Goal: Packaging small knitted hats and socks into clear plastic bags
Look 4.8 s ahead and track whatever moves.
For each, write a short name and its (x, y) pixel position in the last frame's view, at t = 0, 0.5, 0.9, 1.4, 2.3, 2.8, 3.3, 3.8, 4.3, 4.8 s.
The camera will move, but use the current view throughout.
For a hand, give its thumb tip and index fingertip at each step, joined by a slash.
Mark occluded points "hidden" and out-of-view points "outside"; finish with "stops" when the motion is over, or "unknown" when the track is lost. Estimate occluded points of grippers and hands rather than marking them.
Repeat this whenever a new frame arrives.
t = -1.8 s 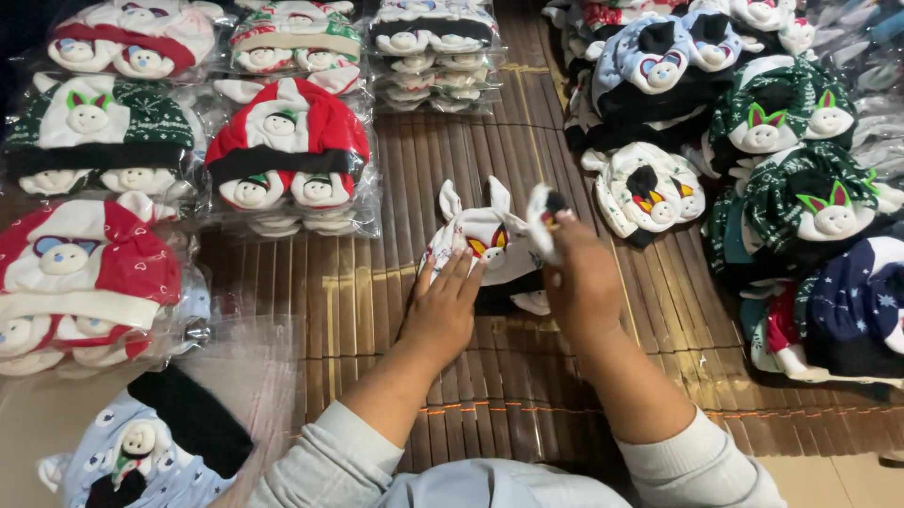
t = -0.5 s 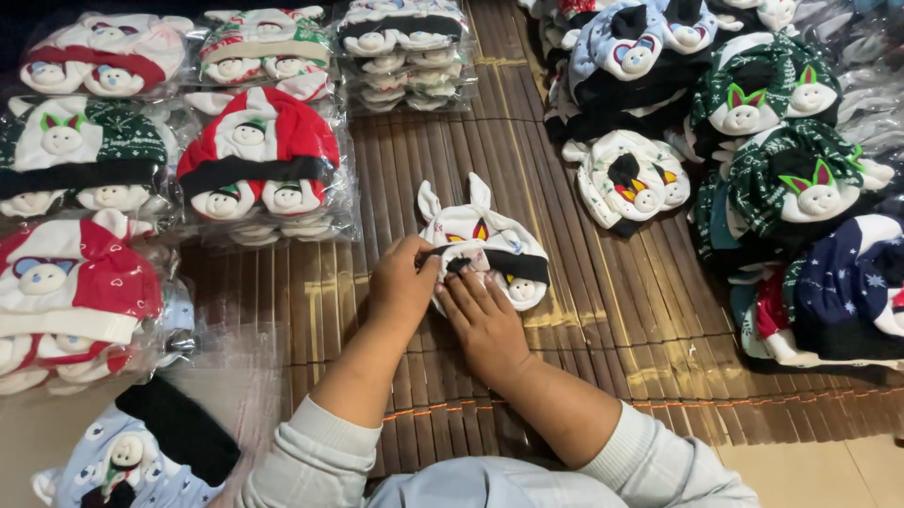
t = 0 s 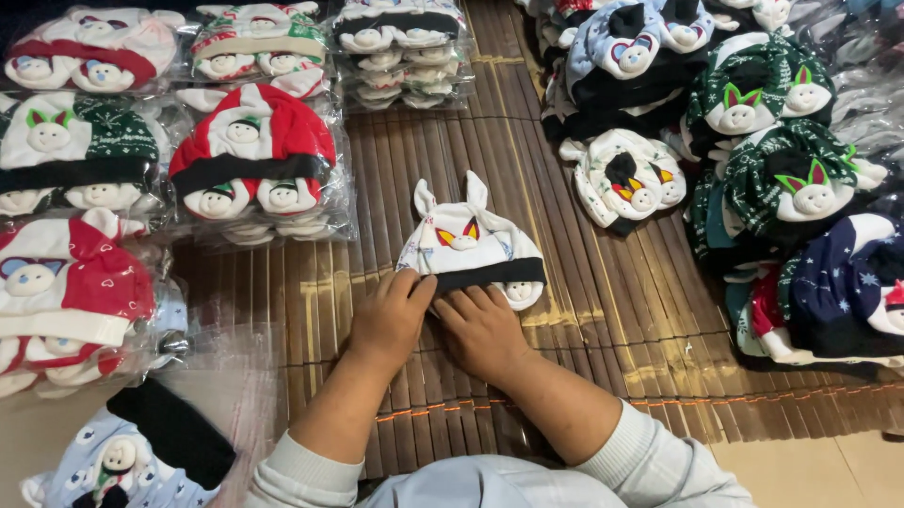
small white bunny sock: (461, 290) (458, 306) (458, 306) (468, 308) (456, 305) (457, 307) (454, 302) (462, 321) stops
left hand: (424, 294)/(433, 283) (416, 298)/(422, 285) (427, 294)/(433, 287) (446, 317)/(450, 302) (438, 304)/(436, 304) (458, 317)/(442, 297) (448, 308)/(437, 294) (438, 291)/(425, 280) (449, 275)/(414, 255) (458, 292)/(428, 257)
right hand: (442, 321)/(435, 299) (499, 304)/(487, 282) (538, 284)/(530, 271) (544, 288)/(539, 279) (536, 302)/(533, 291) (539, 300)/(536, 287) (538, 302)/(535, 292) (545, 295)/(537, 279) (496, 286)/(495, 254) (532, 274)/(545, 247)

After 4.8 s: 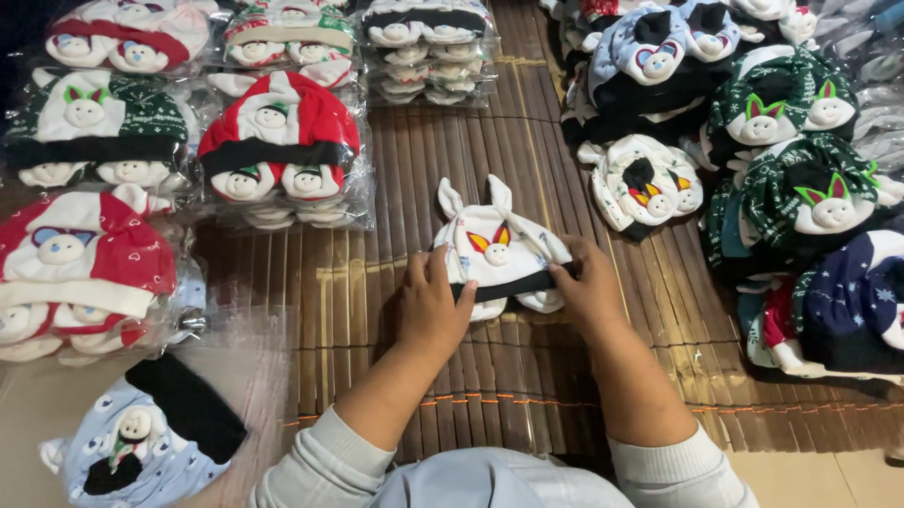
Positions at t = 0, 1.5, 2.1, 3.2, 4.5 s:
white bunny hat with black brim: (497, 251) (536, 251) stops
small white bunny sock: (540, 301) (540, 301) (540, 301) (540, 301) (588, 296)
clear plastic bag: hidden (245, 378) (266, 398) (330, 363) (389, 309)
light blue hat with black brim: (148, 430) (125, 422) (135, 417) (148, 419) (162, 408)
left hand: (472, 285)/(443, 248) (181, 403)/(161, 369) (191, 394)/(172, 361) (192, 400)/(169, 365) (486, 296)/(499, 273)
right hand: (546, 270)/(560, 243) (270, 414)/(248, 406) (312, 358)/(316, 355) (409, 329)/(392, 309) (578, 260)/(608, 252)

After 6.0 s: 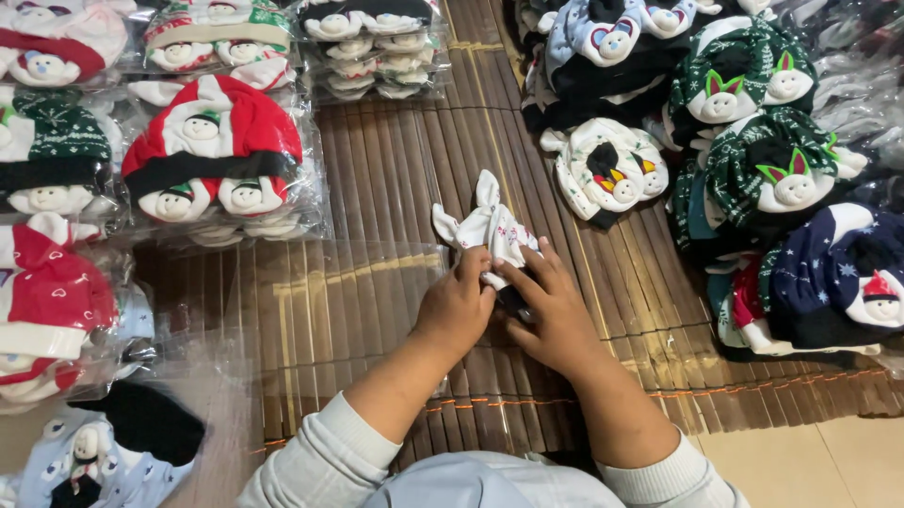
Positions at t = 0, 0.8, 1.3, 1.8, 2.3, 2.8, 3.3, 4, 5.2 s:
white bunny hat with black brim: (494, 247) (589, 230) (592, 222) (584, 222) (582, 220) (583, 219) (584, 218) (545, 273) (535, 289)
clear plastic bag: (353, 317) (414, 312) (452, 225) (437, 213) (439, 218) (436, 208) (437, 202) (426, 201) (425, 201)
left hand: (490, 288)/(487, 258) (517, 350)/(506, 301) (484, 315)/(506, 282) (471, 299)/(483, 258) (459, 322)/(471, 270) (460, 288)/(473, 271) (456, 282)/(452, 273) (441, 264)/(445, 259) (457, 285)/(462, 261)
right hand: (506, 321)/(498, 265) (604, 265)/(623, 230) (603, 263)/(625, 229) (597, 256)/(619, 226) (595, 254)/(617, 224) (595, 254)/(617, 223) (597, 256)/(619, 223) (580, 327)/(597, 285) (563, 322)/(574, 285)

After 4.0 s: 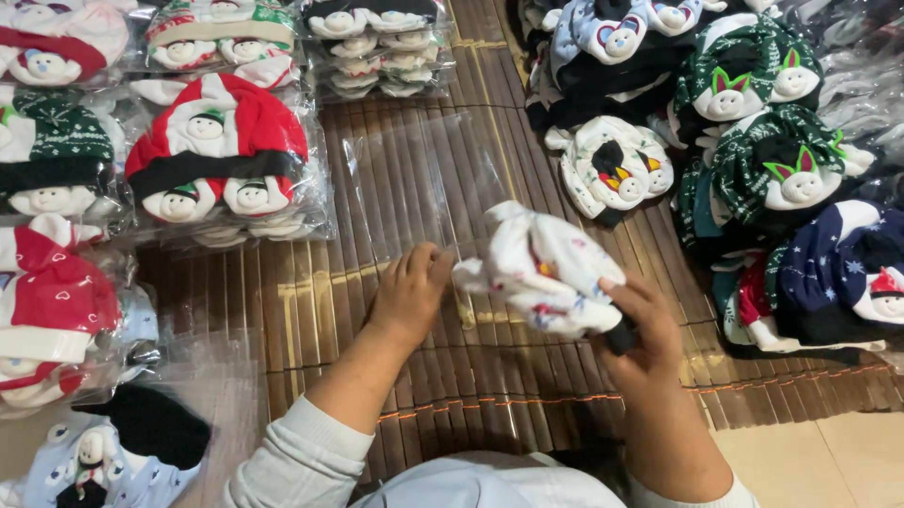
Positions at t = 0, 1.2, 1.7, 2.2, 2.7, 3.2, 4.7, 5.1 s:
white bunny hat with black brim: (548, 272) (538, 288) (534, 284) (505, 288) (508, 281) (503, 254) (479, 242) (487, 247)
clear plastic bag: (428, 200) (427, 200) (417, 203) (421, 214) (434, 221) (448, 231) (468, 249) (469, 247)
left hand: (443, 263)/(447, 258) (460, 285)/(464, 261) (458, 266)/(464, 254) (438, 262)/(448, 253) (472, 285)/(472, 257) (527, 301)/(532, 264) (533, 320)/(541, 283) (531, 319)/(542, 281)
right hand: (584, 326)/(601, 284) (566, 321)/(578, 284) (560, 315)/(577, 285) (529, 339)/(540, 295) (534, 350)/(534, 292) (531, 333)/(540, 300) (502, 304)/(532, 248) (544, 294)/(543, 281)

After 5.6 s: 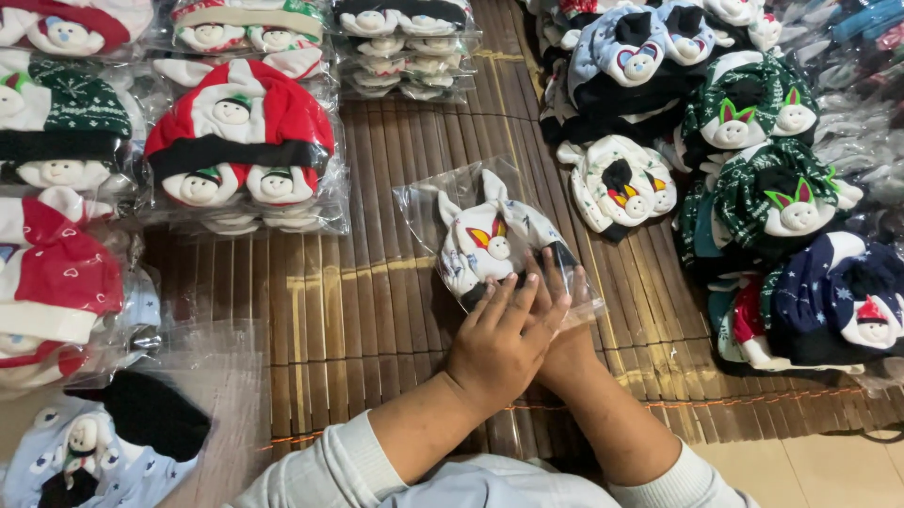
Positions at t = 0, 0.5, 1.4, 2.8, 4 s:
white bunny hat with black brim: (497, 243) (483, 223) (481, 213) (479, 206) (476, 206)
clear plastic bag: (497, 251) (487, 240) (488, 236) (486, 235) (478, 240)
left hand: (556, 322)/(569, 295) (552, 325)/(564, 297) (544, 323)/(557, 293) (540, 329)/(555, 293) (441, 284)/(414, 244)
right hand: (512, 304)/(499, 271) (469, 301)/(458, 260) (458, 286)/(457, 238) (461, 286)/(461, 243) (538, 358)/(534, 350)

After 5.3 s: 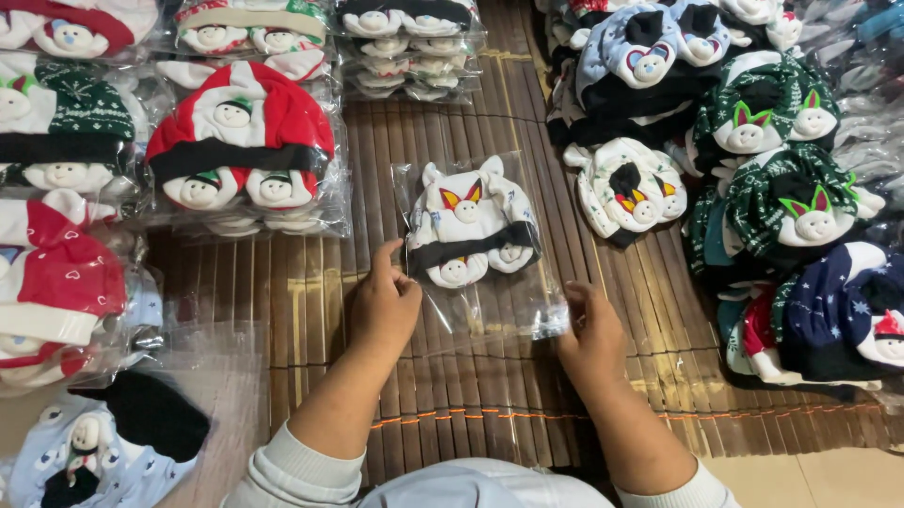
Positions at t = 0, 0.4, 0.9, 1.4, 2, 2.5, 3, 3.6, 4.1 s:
white bunny hat with black brim: (469, 216) (468, 227) (479, 219) (474, 214) (470, 218) (466, 223) (466, 234) stops
small white bunny sock: (456, 270) (450, 281) (469, 288) (466, 283) (464, 284) (458, 285) (450, 291) (443, 289) (442, 290)
small white bunny sock: (510, 257) (505, 276) (499, 282) (491, 280) (491, 281) (492, 283) stops
clear plastic bag: (476, 250) (470, 263) (471, 271) (469, 266) (468, 269) (469, 268) (470, 276) (466, 274) (466, 269)
left hand: (406, 287)/(399, 247) (399, 293)/(415, 255) (470, 226)/(472, 182) (466, 241)/(466, 187) (465, 240)/(463, 191) (466, 222)/(446, 177) (436, 225)/(441, 188) (392, 289)/(375, 260) (388, 291)/(379, 265)
right hand: (553, 306)/(568, 288) (541, 345)/(522, 311) (493, 223)/(492, 187) (473, 230)/(482, 188) (473, 227)/(480, 191) (471, 230)/(488, 189) (495, 218)/(516, 177) (542, 286)/(539, 287) (540, 291)/(541, 295)

